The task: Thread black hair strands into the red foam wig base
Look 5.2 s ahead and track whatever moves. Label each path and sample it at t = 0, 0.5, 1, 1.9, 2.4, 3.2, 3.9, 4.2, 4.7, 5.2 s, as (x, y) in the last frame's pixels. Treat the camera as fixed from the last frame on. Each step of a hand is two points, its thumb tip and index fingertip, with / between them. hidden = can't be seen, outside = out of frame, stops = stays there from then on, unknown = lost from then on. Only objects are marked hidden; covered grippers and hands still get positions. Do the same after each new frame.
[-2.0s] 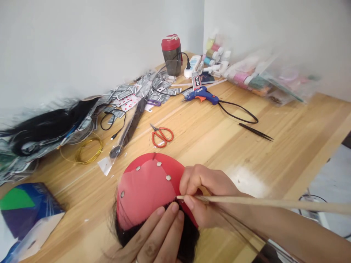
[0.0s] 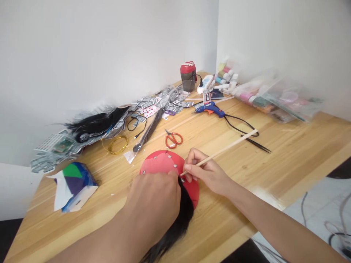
long thin wooden stick: (219, 153) (216, 152) (219, 153) (217, 153) (216, 152) (212, 151) (214, 153) (226, 159) (230, 162) (211, 154)
left hand: (170, 180)/(166, 194) (167, 180)/(164, 196) (169, 179)/(166, 194) (166, 183)/(165, 199) (168, 179)/(166, 194) (164, 190)/(166, 204) (164, 189)/(168, 202) (165, 189)/(172, 199) (165, 191)/(171, 200) (160, 181)/(171, 188)

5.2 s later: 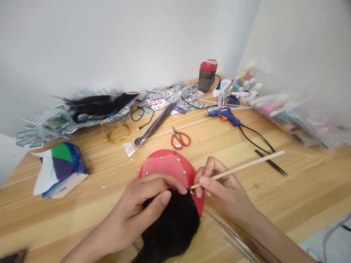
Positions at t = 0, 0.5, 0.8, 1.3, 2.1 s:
long thin wooden stick: (237, 169) (251, 176) (257, 179) (252, 180) (249, 172)
left hand: (170, 189)/(183, 201) (170, 190)/(177, 204) (172, 185)/(187, 194) (172, 181)/(182, 194) (174, 193)/(187, 203)

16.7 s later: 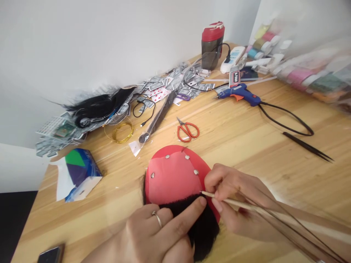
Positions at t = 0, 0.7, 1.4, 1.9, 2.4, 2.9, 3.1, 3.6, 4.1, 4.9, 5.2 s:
long thin wooden stick: (280, 217) (280, 219) (280, 183) (295, 161) (289, 160) (280, 158) (274, 156) (265, 154) (277, 165) (292, 168) (279, 167)
left hand: (176, 229)/(176, 248) (185, 230)/(174, 253) (184, 224)/(174, 247) (193, 197)/(185, 219) (189, 191)/(183, 209) (182, 199)/(178, 223) (178, 200)/(174, 219) (189, 219)/(188, 236) (185, 208)/(193, 225) (182, 204)/(189, 223) (175, 193)/(191, 209)
right hand: (214, 192)/(224, 211) (211, 196)/(223, 212) (209, 189)/(219, 194) (207, 188)/(217, 188) (208, 191)/(217, 188) (209, 193)/(218, 187) (208, 190)/(217, 186) (208, 186)/(218, 185) (208, 192)/(218, 189) (209, 190)/(221, 191) (209, 191)/(218, 189)

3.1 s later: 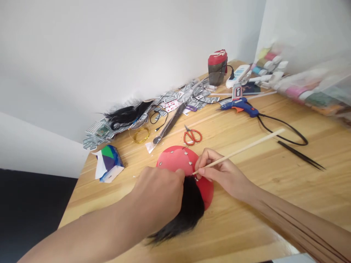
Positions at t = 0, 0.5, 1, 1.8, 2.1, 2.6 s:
long thin wooden stick: (239, 151) (233, 150) (234, 155) (241, 156) (234, 155) (247, 165)
left hand: (176, 179)/(172, 192) (181, 188)/(179, 199) (179, 181)/(183, 191) (177, 178)/(180, 189) (173, 169)/(182, 181) (173, 169)/(183, 181)

